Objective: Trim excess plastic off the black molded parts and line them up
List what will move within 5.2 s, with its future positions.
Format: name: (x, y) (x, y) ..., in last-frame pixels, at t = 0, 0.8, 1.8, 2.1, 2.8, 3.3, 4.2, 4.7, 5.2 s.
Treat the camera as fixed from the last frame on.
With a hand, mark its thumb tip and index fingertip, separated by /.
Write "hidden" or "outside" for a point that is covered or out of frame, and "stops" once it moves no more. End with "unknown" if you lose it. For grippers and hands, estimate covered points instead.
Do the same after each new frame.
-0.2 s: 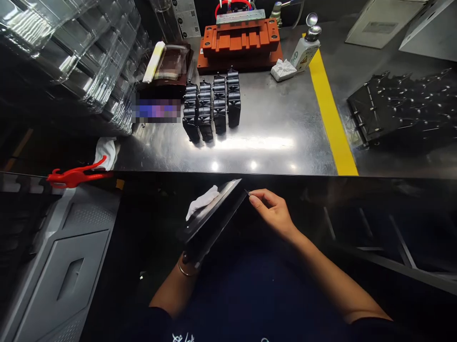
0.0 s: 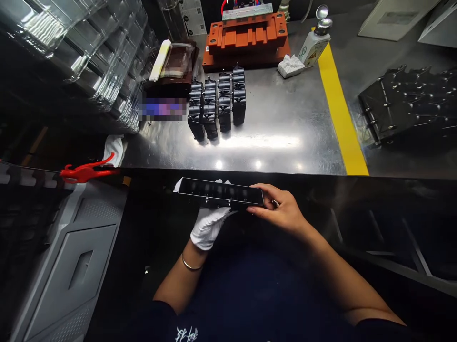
black molded plastic part: (220, 194) (187, 199) (210, 197) (214, 190) (228, 224) (233, 241) (244, 210) (244, 206) (246, 203)
slim trimming knife: (274, 203) (232, 201) (249, 193) (245, 227) (265, 193) (290, 190) (263, 183) (267, 186) (296, 196)
left hand: (228, 206)/(221, 186) (216, 191)/(192, 179) (211, 197)/(210, 182) (213, 186)/(215, 181) (228, 222)/(242, 208) (231, 244)/(249, 230) (247, 229)/(247, 203) (248, 211)/(243, 196) (248, 221)/(237, 195)
right hand: (247, 209)/(246, 190) (231, 205)/(230, 209) (250, 194)/(246, 195) (247, 230)/(242, 229) (265, 195)/(261, 194) (271, 213)/(265, 210) (266, 187)/(259, 192) (273, 193)/(263, 195) (266, 211)/(277, 203)

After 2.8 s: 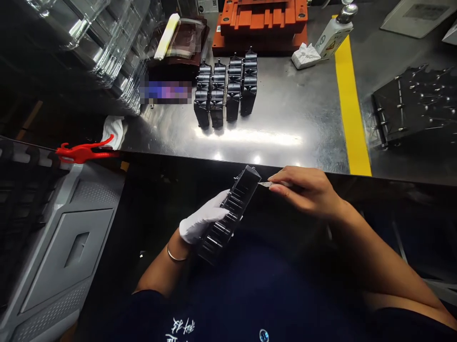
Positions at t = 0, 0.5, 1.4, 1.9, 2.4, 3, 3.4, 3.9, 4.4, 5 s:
black molded plastic part: (231, 213) (233, 230) (247, 201) (246, 197) (248, 195) (250, 197) (248, 199) (247, 202) (252, 213) (244, 211)
slim trimming knife: (270, 185) (295, 184) (268, 175) (272, 178) (301, 189) (302, 192) (303, 194) (278, 197) (284, 212) (274, 203)
left hand: (231, 211)/(245, 199) (232, 232)/(249, 220) (249, 219)/(249, 194) (250, 202)/(245, 188) (249, 212)/(240, 186) (250, 214)/(243, 190) (250, 216)/(239, 194) (245, 212)/(242, 194) (249, 217)/(249, 204) (246, 210)/(248, 199)
right hand: (270, 187)/(266, 186) (274, 205)/(267, 201) (271, 178)/(263, 184) (278, 185)/(267, 187) (270, 203)/(280, 196) (269, 211)/(288, 206) (267, 210)/(292, 210) (278, 195)/(277, 204) (282, 215)/(303, 225) (266, 226)/(274, 207)

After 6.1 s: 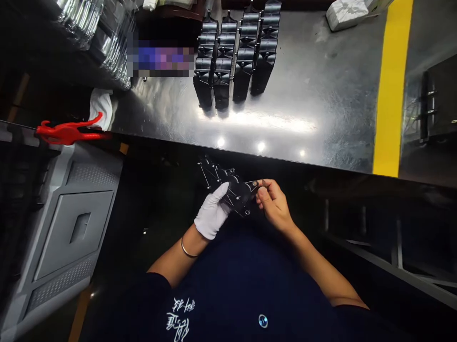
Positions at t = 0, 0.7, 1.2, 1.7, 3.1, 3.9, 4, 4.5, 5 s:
black molded plastic part: (227, 186) (235, 193) (234, 194) (228, 193) (242, 210) (229, 190) (225, 190) (233, 200) (231, 195)
slim trimming knife: (260, 186) (266, 193) (268, 198) (265, 219) (308, 205) (289, 208) (295, 193) (267, 218) (264, 201)
left hand: (229, 183)/(232, 183) (234, 190)/(243, 188) (231, 190)/(238, 187) (232, 206)/(231, 177) (231, 200)/(238, 201) (227, 190)/(235, 178) (224, 190)/(230, 179) (237, 208)/(239, 199) (232, 193)/(239, 186)
right hand: (257, 189)/(254, 189) (267, 192)/(269, 194) (269, 201)/(269, 203) (269, 242)/(262, 225) (276, 216)/(276, 187) (271, 193)/(271, 199) (277, 185)/(283, 191) (257, 236)/(272, 226) (261, 206)/(267, 206)

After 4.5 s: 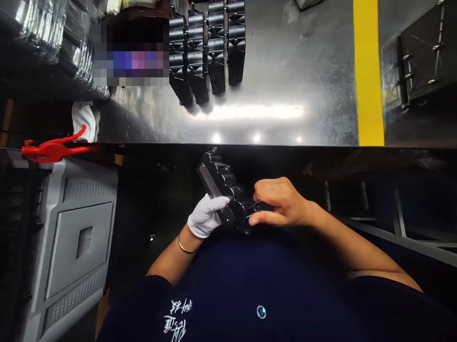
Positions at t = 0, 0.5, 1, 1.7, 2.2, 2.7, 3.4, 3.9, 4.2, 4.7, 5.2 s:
black molded plastic part: (224, 192) (223, 188) (226, 193) (218, 184) (225, 182) (223, 185) (219, 183) (215, 185) (219, 184) (202, 181) (202, 182)
slim trimming knife: (256, 203) (253, 187) (278, 173) (245, 173) (251, 175) (250, 180) (250, 175) (252, 173) (250, 182) (247, 192) (250, 189)
left hand: (229, 199)/(230, 191) (224, 186)/(230, 177) (222, 187)/(226, 183) (215, 186)/(219, 173) (222, 187)/(223, 179) (220, 188)/(223, 179) (226, 188)/(228, 186) (224, 187)/(221, 193) (224, 183)/(224, 185) (225, 192)/(215, 168) (228, 197)/(220, 174)
right hand: (248, 222)/(263, 211) (249, 192)/(257, 193) (250, 186)/(258, 188) (253, 172)/(246, 179) (251, 176)/(247, 184) (251, 184)/(247, 189) (251, 178)/(247, 185) (258, 165)/(253, 177) (254, 180)/(247, 188) (249, 192)/(254, 206) (249, 188)/(251, 203)

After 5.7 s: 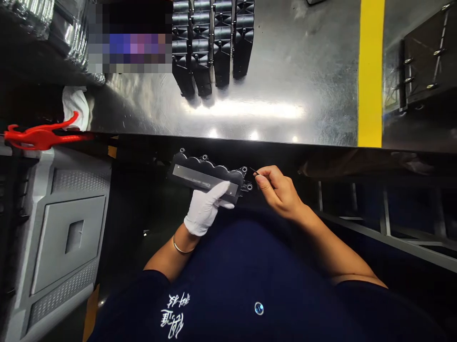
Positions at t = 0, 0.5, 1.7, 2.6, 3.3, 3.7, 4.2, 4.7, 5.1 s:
black molded plastic part: (209, 177) (205, 177) (224, 183) (231, 185) (232, 179) (236, 204) (236, 201) stops
slim trimming knife: (255, 173) (274, 187) (292, 180) (285, 180) (269, 188) (269, 191) (251, 187) (248, 193) (251, 192)
left hand: (229, 181)/(227, 179) (230, 184)/(227, 176) (236, 187)/(242, 185) (235, 186)/(239, 192) (223, 176)/(224, 178) (237, 185)/(230, 195) (235, 182)/(229, 192) stops
right hand: (258, 177)/(254, 177) (251, 183)/(252, 191) (259, 215)/(271, 200) (252, 208)/(276, 200) (244, 189)/(241, 172) (250, 190)/(244, 192) (256, 183)/(255, 194) (253, 192)/(257, 203) (257, 191)/(256, 202)

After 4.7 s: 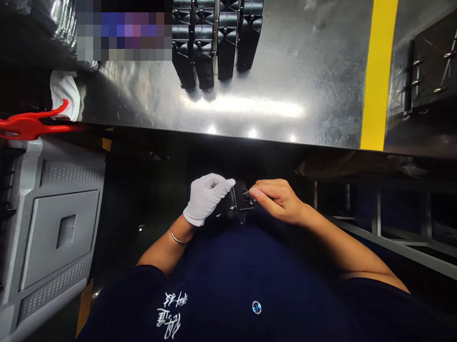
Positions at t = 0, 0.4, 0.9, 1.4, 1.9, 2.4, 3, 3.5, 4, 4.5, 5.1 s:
black molded plastic part: (236, 200) (235, 200) (237, 200) (239, 204) (237, 200) (236, 196) (239, 192) (232, 189) (232, 193) (235, 191) (239, 188)
slim trimming knife: (248, 193) (251, 193) (250, 195) (256, 203) (256, 201) (257, 190) (259, 189) (258, 175) (276, 182) (256, 185) (258, 192)
left hand: (235, 180)/(227, 191) (235, 179)/(227, 190) (236, 179)/(228, 189) (239, 184)/(230, 192) (235, 179)/(227, 189) (234, 172)/(225, 188) (236, 168)/(228, 185) (231, 161)/(228, 178) (234, 165)/(230, 183) (232, 164)/(230, 179) (234, 165)/(230, 177)
right hand: (253, 192)/(256, 203) (257, 192)/(256, 203) (255, 193)/(260, 205) (249, 218)/(269, 213) (247, 210)/(265, 208) (248, 201)/(256, 192) (251, 197)/(262, 196) (264, 179)/(258, 181) (259, 180)/(254, 180) (261, 187)/(255, 191) (261, 192)/(264, 202)

